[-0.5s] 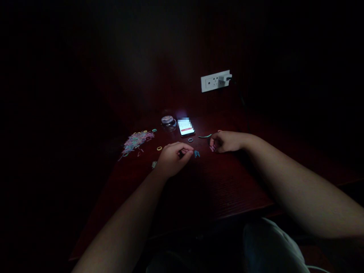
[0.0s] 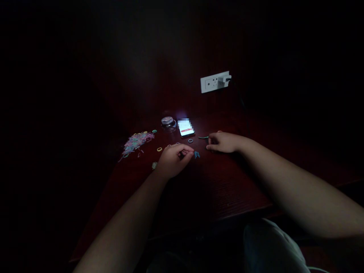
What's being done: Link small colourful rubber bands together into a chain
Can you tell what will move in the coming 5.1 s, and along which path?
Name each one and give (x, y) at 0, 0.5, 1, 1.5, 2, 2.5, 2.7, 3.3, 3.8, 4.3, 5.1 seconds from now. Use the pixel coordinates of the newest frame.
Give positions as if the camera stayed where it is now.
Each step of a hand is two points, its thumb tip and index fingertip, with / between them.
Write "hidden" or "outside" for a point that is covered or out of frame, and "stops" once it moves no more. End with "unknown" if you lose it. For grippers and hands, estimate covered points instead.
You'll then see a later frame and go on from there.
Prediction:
left hand: (192, 153)/(194, 152) (191, 152)/(193, 151) (184, 149)/(186, 148) (178, 146)/(179, 145) (157, 140)/(159, 139) (130, 160)/(129, 154) (137, 159)/(134, 158) (141, 155)/(139, 157) (140, 155)/(139, 157) (140, 155)/(139, 157) (136, 152)/(137, 155)
right hand: (208, 149)/(211, 146) (211, 142)/(212, 144) (217, 147)/(209, 148) (216, 143)/(214, 144) (215, 143)/(213, 146) (216, 142)/(214, 142) (216, 142)/(213, 143) (215, 141)/(213, 143) (215, 141)/(213, 143) (214, 142)/(213, 142) (212, 137)/(212, 139)

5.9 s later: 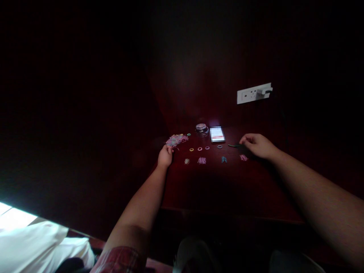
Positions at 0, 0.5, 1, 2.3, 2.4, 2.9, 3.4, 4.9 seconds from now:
small pink rubber band: (172, 150) (218, 144) (218, 146) (218, 149) stops
left hand: (171, 147)/(173, 151) (216, 142)/(217, 143) (214, 146)/(215, 148) (215, 150)/(216, 150) stops
right hand: (241, 143)/(241, 145) (220, 151)/(217, 144) (221, 148)/(220, 148) (221, 150)/(222, 151) (222, 149)/(222, 152) (223, 148)/(222, 151) (221, 150)/(219, 149) (222, 152)/(221, 151)

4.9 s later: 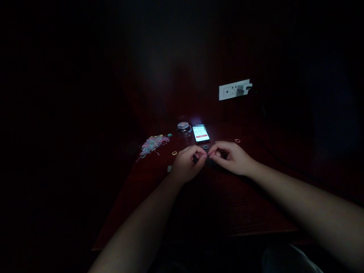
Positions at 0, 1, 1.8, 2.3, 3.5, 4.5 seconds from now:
small pink rubber band: (208, 155) (208, 155) (209, 154) (208, 157) (235, 155) hidden
right hand: (211, 157)/(209, 156) (212, 155)/(210, 156) (214, 154)/(211, 156) (211, 160)/(209, 157) (236, 157)/(237, 156) (228, 158)/(230, 154)

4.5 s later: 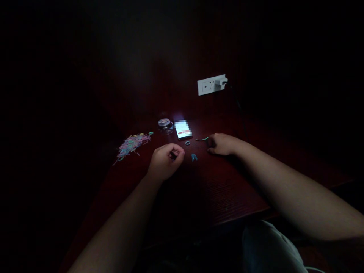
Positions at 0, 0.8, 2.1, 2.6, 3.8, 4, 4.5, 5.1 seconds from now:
left hand: (182, 153)/(183, 153) (135, 156)/(135, 152) (183, 151)/(175, 148) (184, 154)/(181, 147) stops
right hand: (209, 151)/(211, 148) (210, 143)/(211, 144) (191, 150)/(191, 149) (192, 150)/(191, 151) (192, 150)/(192, 151) (193, 151)/(193, 153) (191, 157)/(189, 156) (193, 153)/(193, 155)

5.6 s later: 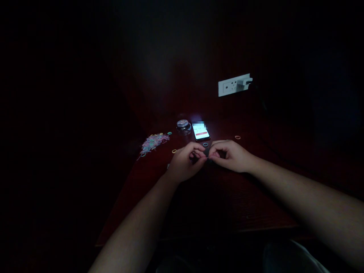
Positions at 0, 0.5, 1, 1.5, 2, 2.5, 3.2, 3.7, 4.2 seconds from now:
small purple rubber band: (208, 158) (208, 156) (208, 153) (207, 158) (211, 150) (207, 158) (196, 156) (189, 163) (190, 164)
left hand: (206, 160)/(205, 151) (204, 159)/(203, 150) (199, 158)/(199, 150) (203, 160)/(204, 160) (193, 152)/(193, 152) (205, 163)/(206, 158) (193, 155)/(196, 155) (186, 160)/(190, 162) (180, 160)/(189, 156)
right hand: (211, 159)/(211, 161) (212, 156)/(212, 158) (214, 152)/(215, 154) (211, 158)/(211, 160) (216, 150)/(218, 152) (210, 157)/(211, 158) (217, 145)/(214, 144) stops

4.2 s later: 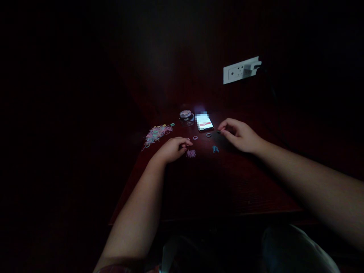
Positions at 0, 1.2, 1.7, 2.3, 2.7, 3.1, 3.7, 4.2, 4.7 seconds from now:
left hand: (184, 149)/(192, 146) (186, 153)/(198, 152) (194, 159)/(199, 156) (195, 150)/(196, 151) (193, 148)/(194, 149) (192, 149)/(192, 149) (196, 161)/(196, 149) (194, 157)/(197, 151) (195, 158)/(197, 151)

